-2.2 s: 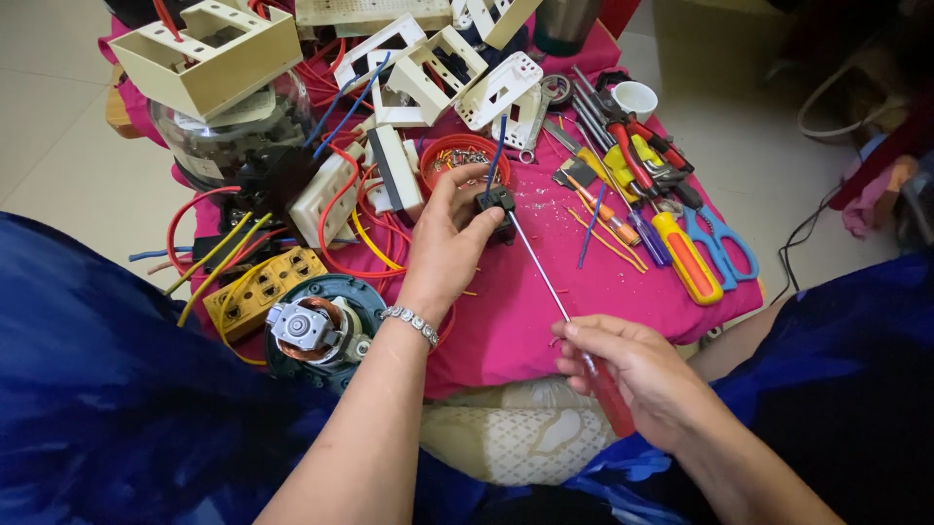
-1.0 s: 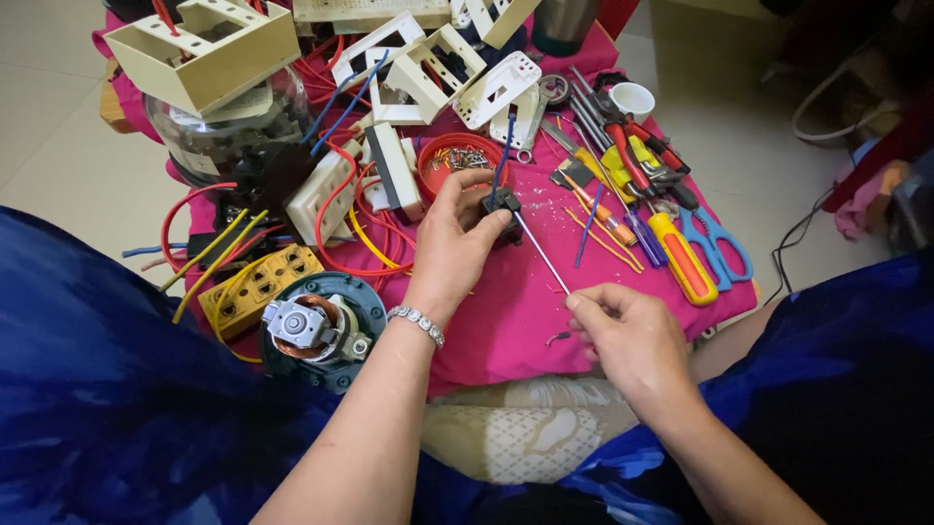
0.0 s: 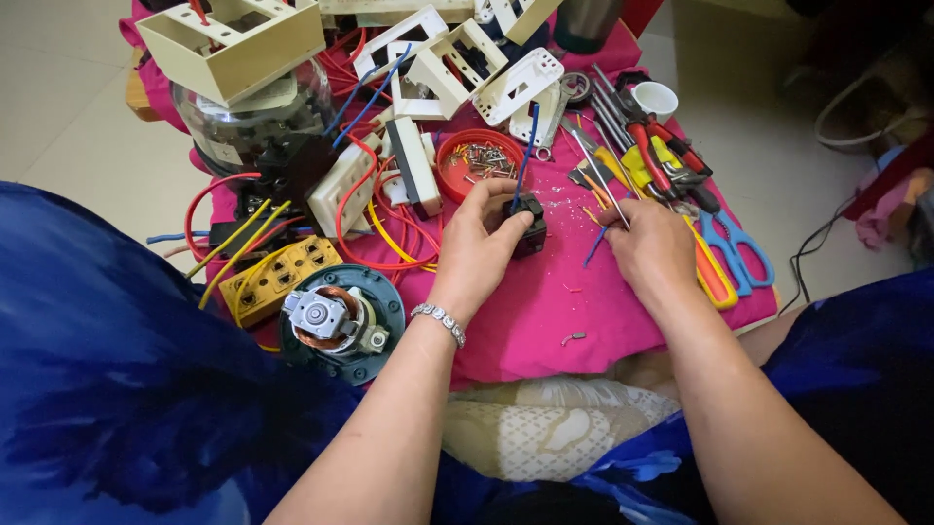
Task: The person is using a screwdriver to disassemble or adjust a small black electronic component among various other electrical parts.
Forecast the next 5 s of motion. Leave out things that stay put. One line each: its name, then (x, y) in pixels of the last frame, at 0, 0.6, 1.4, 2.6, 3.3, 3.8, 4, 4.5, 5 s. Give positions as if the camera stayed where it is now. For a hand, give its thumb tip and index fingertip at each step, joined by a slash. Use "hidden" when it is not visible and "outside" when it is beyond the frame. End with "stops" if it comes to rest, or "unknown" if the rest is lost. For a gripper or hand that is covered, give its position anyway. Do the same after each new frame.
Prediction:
small black circuit breaker: (525, 225) (544, 234) (549, 240) (544, 238) (539, 238) (518, 224) (500, 217) (500, 221) (505, 224)
long red-handled screwdriver: (619, 213) (676, 169) (649, 166) (611, 165) (613, 180) (614, 238) (608, 278) (593, 311) (600, 312)
short blue wire: (600, 239) (643, 153) (619, 168) (601, 165) (617, 174) (520, 156) (507, 129) (541, 124) (551, 130)
short blue wire: (525, 157) (568, 172) (579, 175) (563, 170) (552, 178) (472, 162) (460, 137) (495, 149) (501, 148)
left hand: (527, 221)/(521, 187) (553, 238)/(547, 197) (561, 243)/(556, 205) (556, 235)/(554, 207) (549, 222)/(549, 216) (515, 198)/(512, 196) (491, 186)/(490, 183) (501, 194)/(501, 189) (502, 193)/(498, 196)
right hand: (614, 234)/(602, 221) (630, 155)/(629, 139) (598, 176)/(603, 163) (568, 183)/(573, 172) (576, 195)/(595, 169) (599, 231)/(597, 265) (615, 294)/(596, 264) (597, 340)/(587, 299) (610, 332)/(594, 305)

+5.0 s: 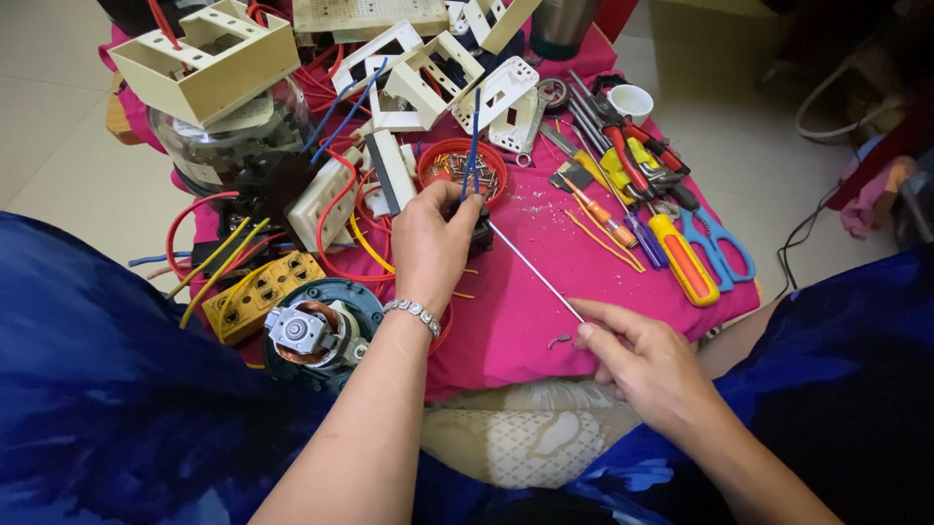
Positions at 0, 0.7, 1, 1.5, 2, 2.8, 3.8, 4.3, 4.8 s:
short blue wire: (476, 144) (481, 141) (486, 144) (491, 146) (495, 156) (489, 154) (491, 163) (492, 164) (480, 168)
right hand: (586, 334)/(571, 308) (567, 344)/(561, 322) (596, 324)/(554, 322) (596, 324)/(566, 333) (606, 319)/(567, 327) (594, 323)/(551, 330) (586, 333)/(566, 348) (590, 326)/(553, 337) (575, 346)/(565, 307)

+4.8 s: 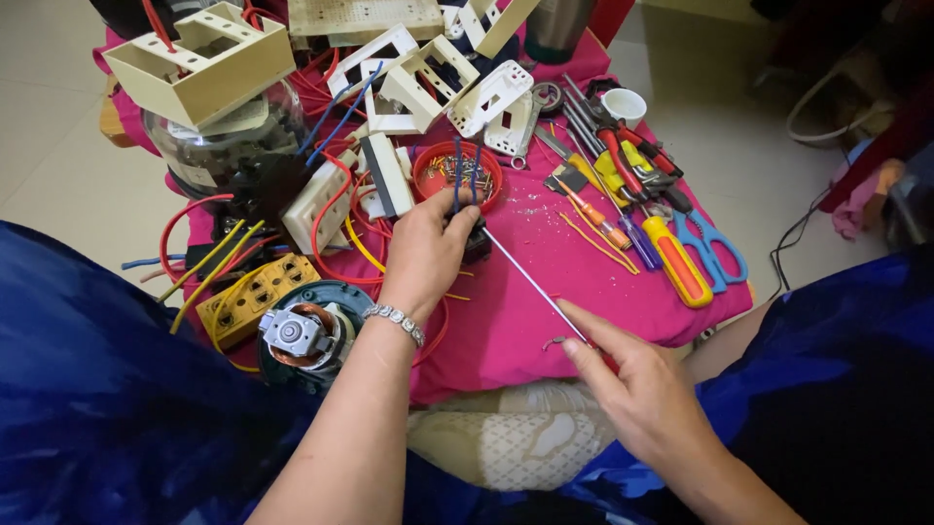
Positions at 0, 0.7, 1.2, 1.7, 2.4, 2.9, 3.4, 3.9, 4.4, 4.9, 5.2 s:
small black circuit breaker: (476, 241) (480, 245) (480, 244) (508, 231) (512, 236) (553, 240) (545, 225) (465, 148) (466, 218) stops
long red-handled screwdriver: (563, 316) (565, 325) (567, 324) (575, 259) (556, 241) (597, 201) (607, 190) (610, 189) (563, 286) (558, 304) (553, 311)
short blue wire: (477, 171) (476, 172) (473, 160) (438, 133) (455, 143) (478, 165) (503, 189) (530, 214) (536, 197) stops
short blue wire: (458, 172) (454, 177) (452, 167) (423, 149) (429, 151) (418, 195) (407, 241) (518, 230) (538, 214) stops
left hand: (470, 214)/(473, 203) (474, 218)/(485, 213) (472, 214)/(480, 206) (486, 186)/(499, 186) (476, 183)/(475, 179) (524, 218)/(519, 187) (540, 263)/(539, 199) (482, 170)/(443, 146) (491, 224)/(444, 201) (496, 236)/(459, 212) (484, 241)/(456, 211)
right hand: (573, 349)/(562, 310) (584, 341)/(548, 322) (591, 334)/(540, 325) (544, 245)/(541, 233) (534, 246)/(522, 235) (549, 273)/(562, 218) (558, 250)/(571, 182) (593, 222)/(592, 190) (575, 316)/(566, 282) (570, 325)/(560, 292) (570, 319)/(544, 301)

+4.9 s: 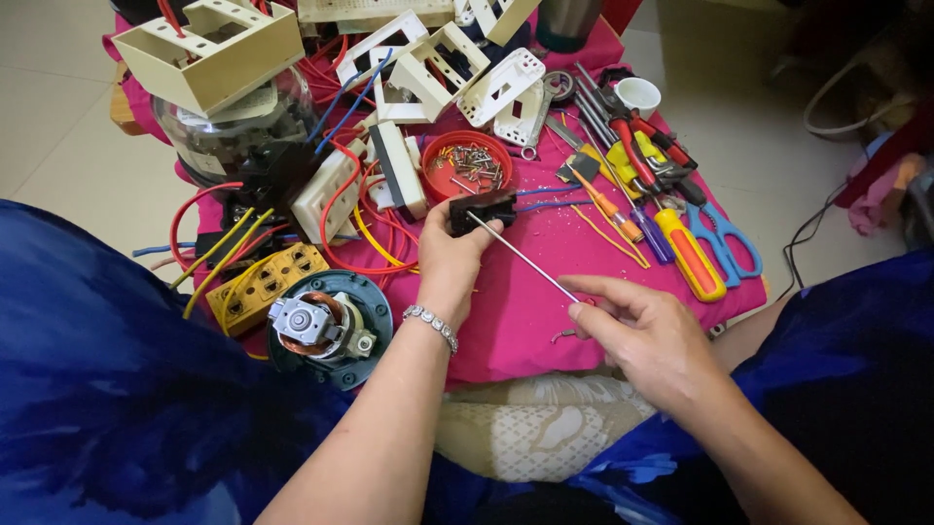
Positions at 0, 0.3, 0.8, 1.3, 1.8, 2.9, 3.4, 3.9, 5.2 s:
long red-handled screwdriver: (569, 295) (564, 301) (560, 311) (561, 319) (561, 316) (568, 312) (574, 299) (570, 308) (576, 296)
right hand: (582, 315)/(571, 282) (582, 309)/(555, 291) (577, 317)/(549, 300) (588, 324)/(539, 307) (587, 323)/(553, 314) (589, 320)/(566, 310) (587, 336)/(577, 300) (596, 313)/(568, 312) (600, 321)/(585, 303)

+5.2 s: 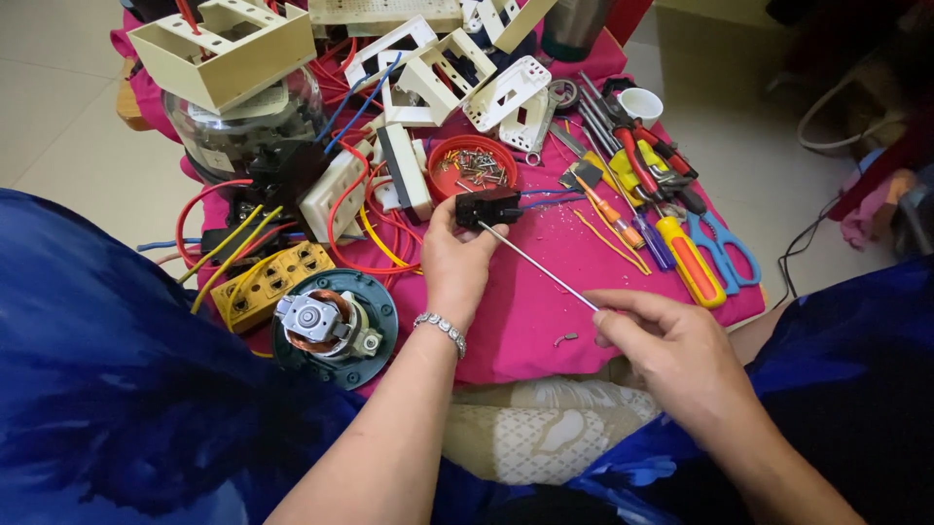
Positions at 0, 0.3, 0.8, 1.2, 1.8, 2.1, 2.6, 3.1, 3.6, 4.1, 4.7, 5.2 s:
long red-handled screwdriver: (582, 299) (584, 299) (576, 312) (575, 307) (592, 288) (578, 305) (567, 294) (565, 296) (572, 293) (585, 297) (552, 242) (552, 242)
short blue wire: (549, 191) (553, 192) (555, 190) (555, 190) (556, 189) (553, 188) (542, 176) (527, 169) (534, 182) (535, 178) (499, 116) (489, 130)
short blue wire: (552, 203) (554, 202) (555, 201) (555, 198) (557, 201) (554, 197) (543, 188) (534, 181) (535, 189) (539, 186) (484, 119) (476, 133)
left hand: (498, 235)/(467, 202) (509, 233)/(469, 190) (502, 240)/(479, 178) (502, 236)/(476, 176) (503, 234)/(480, 180) (500, 234)/(474, 179) (503, 225)/(463, 178) (496, 222)/(454, 177) (493, 233)/(463, 183) (488, 202)/(473, 196) (463, 185)/(483, 206) (471, 193)/(483, 211)
right hand: (606, 323)/(590, 305) (604, 315)/(595, 295) (610, 314)/(564, 314) (611, 314)/(560, 307) (592, 323)/(587, 295) (586, 334)/(575, 306) (591, 310)/(578, 296) (588, 323)/(574, 293) (585, 330)/(581, 293) (586, 328)/(580, 298) (598, 256)/(603, 258) (604, 247)/(611, 245)

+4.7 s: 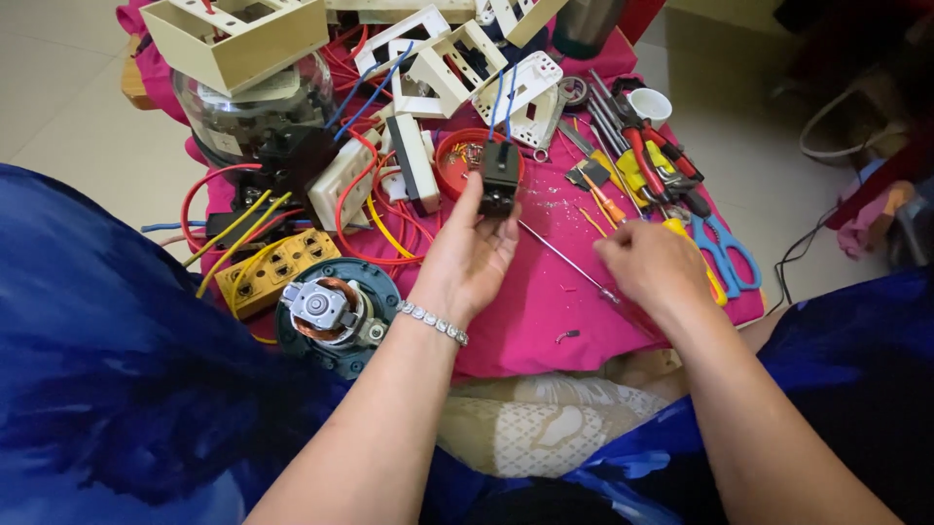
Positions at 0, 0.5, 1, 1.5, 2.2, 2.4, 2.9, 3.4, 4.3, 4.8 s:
short blue wire: (511, 102) (500, 117) (485, 107) (483, 104) (484, 107) (481, 107) (480, 107) (482, 105) (481, 95) (492, 94)
short blue wire: (496, 105) (487, 119) (473, 110) (473, 107) (471, 110) (468, 109) (466, 111) (466, 106) (467, 97) (477, 97)
short yellow wire: (597, 227) (615, 225) (605, 234) (581, 255) (550, 262) (550, 264) (548, 266) (547, 264) (564, 247) (543, 254)
left hand: (472, 172)/(491, 194) (480, 180)/(490, 199) (476, 173)/(490, 188) (471, 168)/(499, 181) (481, 172)/(497, 185) (481, 173)/(492, 184) (484, 175)/(490, 182) (487, 176)/(487, 176) (495, 175)/(485, 170) (499, 177)/(491, 172)
right hand: (605, 249)/(609, 251) (611, 239)/(617, 239) (577, 244)/(577, 242) (540, 262)/(537, 251) (524, 268)/(524, 259) (525, 271)/(523, 263) (524, 271)/(522, 265) (522, 270)/(522, 264) (534, 260)/(530, 254) (521, 264)/(524, 254)

